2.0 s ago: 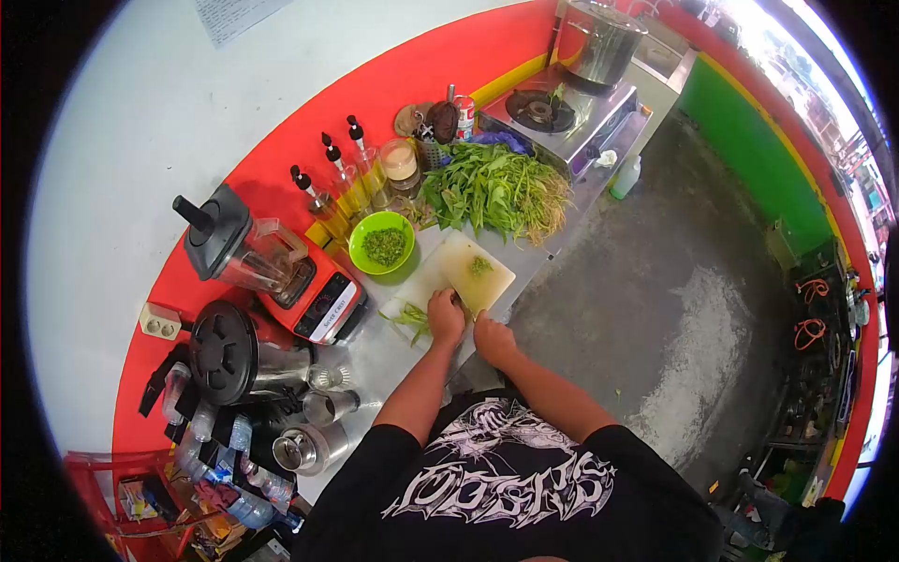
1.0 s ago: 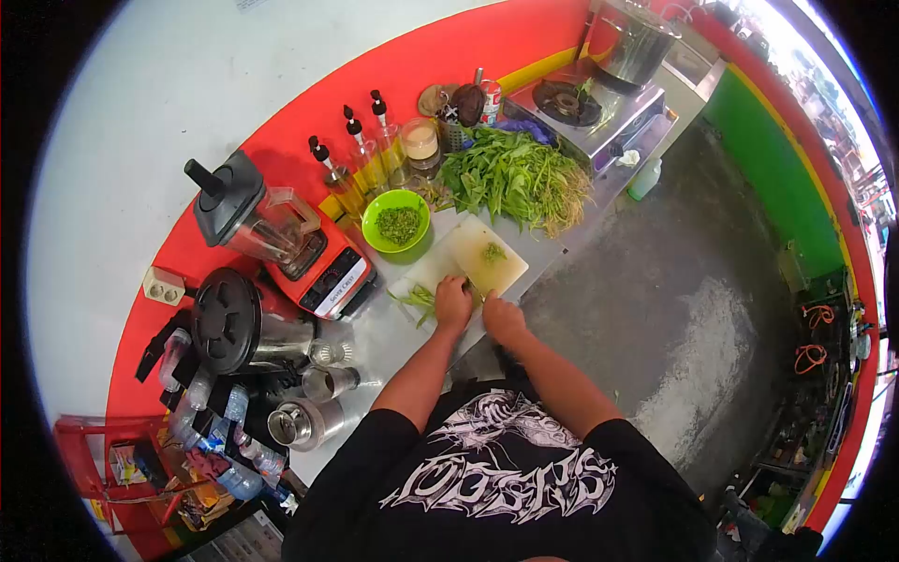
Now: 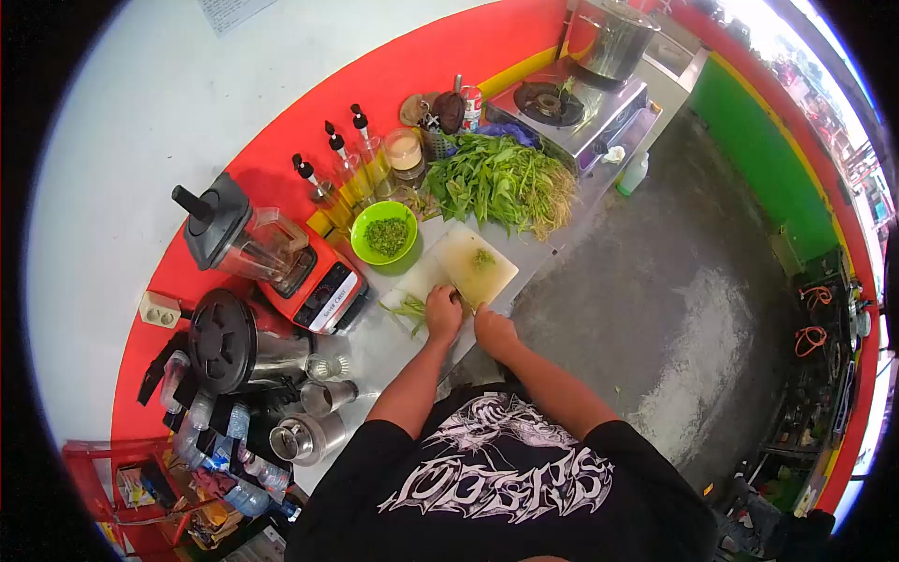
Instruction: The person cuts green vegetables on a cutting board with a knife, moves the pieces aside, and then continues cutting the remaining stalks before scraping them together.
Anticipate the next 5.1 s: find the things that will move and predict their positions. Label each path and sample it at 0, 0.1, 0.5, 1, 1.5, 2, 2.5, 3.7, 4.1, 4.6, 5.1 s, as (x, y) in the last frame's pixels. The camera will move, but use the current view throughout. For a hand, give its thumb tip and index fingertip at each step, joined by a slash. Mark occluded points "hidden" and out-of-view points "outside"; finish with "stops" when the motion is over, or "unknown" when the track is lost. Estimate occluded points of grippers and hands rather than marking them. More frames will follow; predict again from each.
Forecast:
right hand: (482, 316)/(485, 313) (481, 315)/(486, 313) (480, 314)/(484, 310) (480, 316)/(483, 309) (475, 318)/(479, 313) (471, 322)/(475, 315) (486, 309)/(486, 301) (501, 297)/(505, 287) (495, 299)/(501, 288) (492, 296)/(495, 283) (496, 303)/(495, 288)

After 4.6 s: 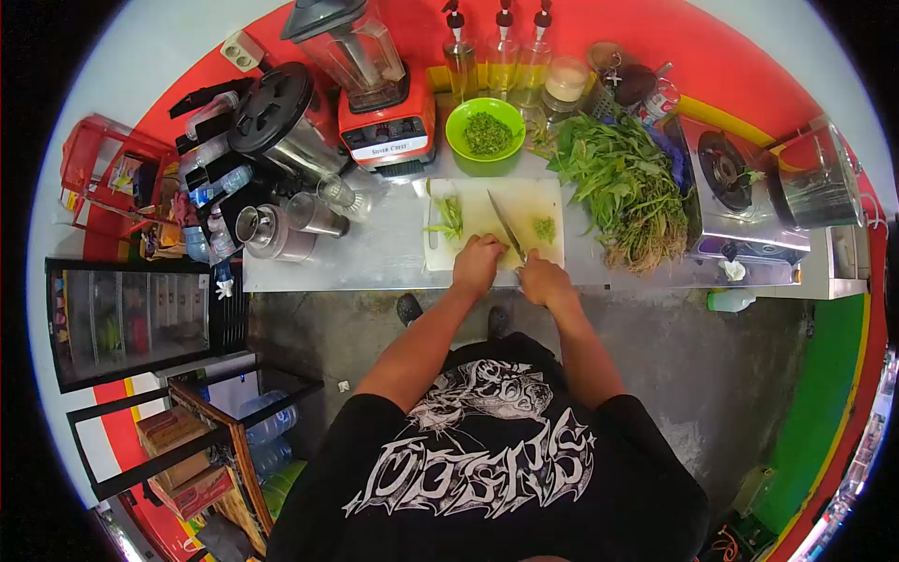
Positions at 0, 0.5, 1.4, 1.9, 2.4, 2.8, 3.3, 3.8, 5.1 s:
left hand: (495, 251)/(505, 247) (498, 248)/(503, 246) (494, 246)/(498, 242) (493, 255)/(497, 252) (492, 257)/(496, 253) (490, 252)/(495, 246) (489, 251)/(490, 245) stops
right hand: (520, 267)/(534, 260) (518, 276)/(530, 263) (517, 273)/(524, 261) stops

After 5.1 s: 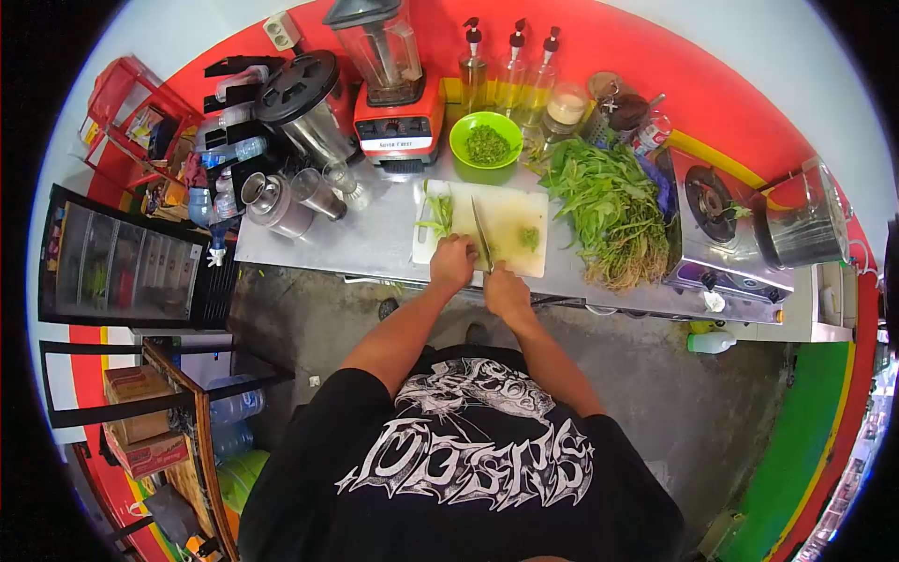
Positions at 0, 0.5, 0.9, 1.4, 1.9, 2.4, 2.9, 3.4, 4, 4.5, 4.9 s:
kitchen knife: (482, 235) (511, 237) (497, 239) (493, 233) (492, 236) (489, 235) stops
left hand: (474, 251)/(470, 246) (492, 252)/(491, 249) (490, 254)/(490, 248) (490, 252)/(491, 250) (479, 257)/(487, 255) (481, 251)/(486, 247) (479, 254)/(484, 248) (482, 255)/(483, 249) stops
right hand: (488, 270)/(500, 269) (513, 271)/(526, 270) (503, 285)/(512, 280) (500, 285)/(509, 274) (496, 282)/(509, 271) (498, 290)/(509, 275) (494, 278)/(507, 271) (491, 279)/(505, 274) (498, 281)/(504, 274) stops

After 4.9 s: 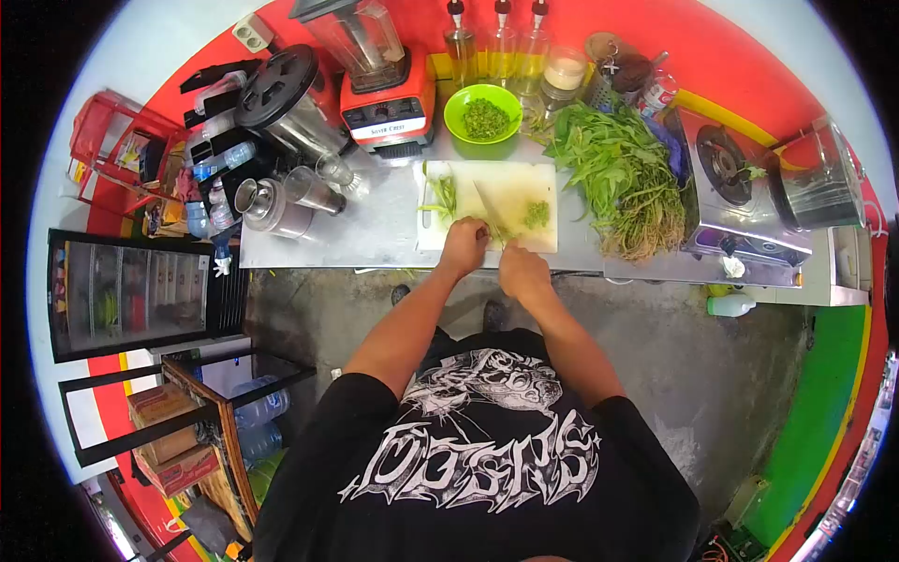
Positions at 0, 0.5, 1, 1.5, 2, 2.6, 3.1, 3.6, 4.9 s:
left hand: (486, 237)/(485, 232) (485, 236)/(484, 231) (487, 237)/(485, 234) (486, 236)/(484, 231) (482, 239)/(484, 233) (484, 237)/(485, 232) (482, 236)/(482, 233) (479, 237)/(477, 233) (428, 257)/(435, 232)
right hand: (511, 267)/(515, 249) (510, 263)/(514, 252) (509, 266)/(515, 255) (507, 262)/(514, 252) (503, 261)/(509, 251) (502, 258)/(509, 249) (503, 255)/(506, 246) (497, 250)/(508, 239) (485, 262)/(501, 257)

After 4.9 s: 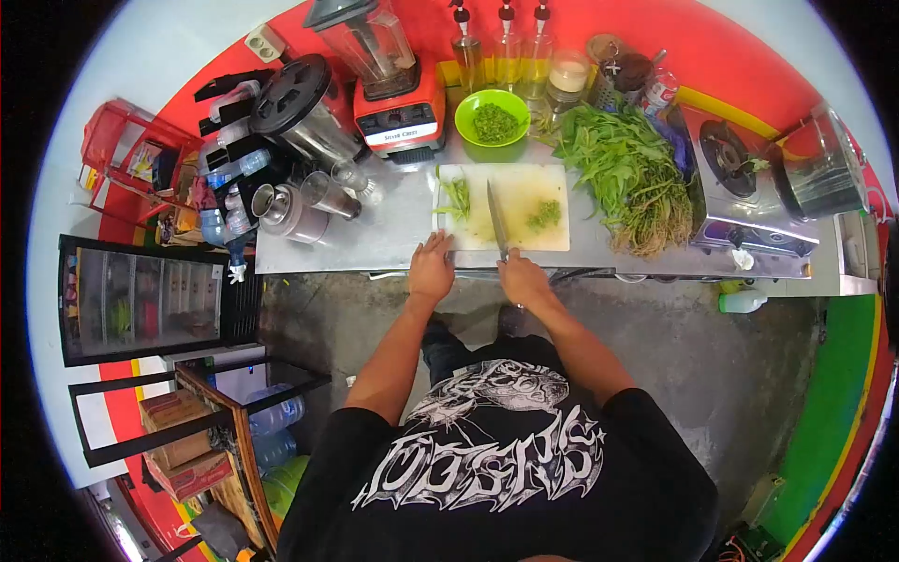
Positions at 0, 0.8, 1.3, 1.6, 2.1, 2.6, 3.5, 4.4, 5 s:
kitchen knife: (497, 222) (531, 208) (547, 212) (544, 220) (524, 223) (521, 219) (519, 220) (512, 212) (509, 212)
few green stalks: hidden (456, 208) (456, 207) (462, 213) (491, 233) (486, 217) (502, 225) stops
left hand: (444, 257)/(450, 233) (442, 253)/(444, 230) (450, 220)/(448, 209) (466, 224)/(463, 220) (493, 237)/(493, 232) (487, 218)/(485, 205) (503, 227)/(502, 221) stops
right hand: (500, 261)/(515, 256) (539, 241)/(552, 240) (556, 246)/(563, 247) (558, 252)/(565, 254) (538, 253)/(545, 254) (539, 252)/(543, 254) (538, 249)/(546, 250) (528, 259)/(534, 252) (520, 255)/(532, 249)

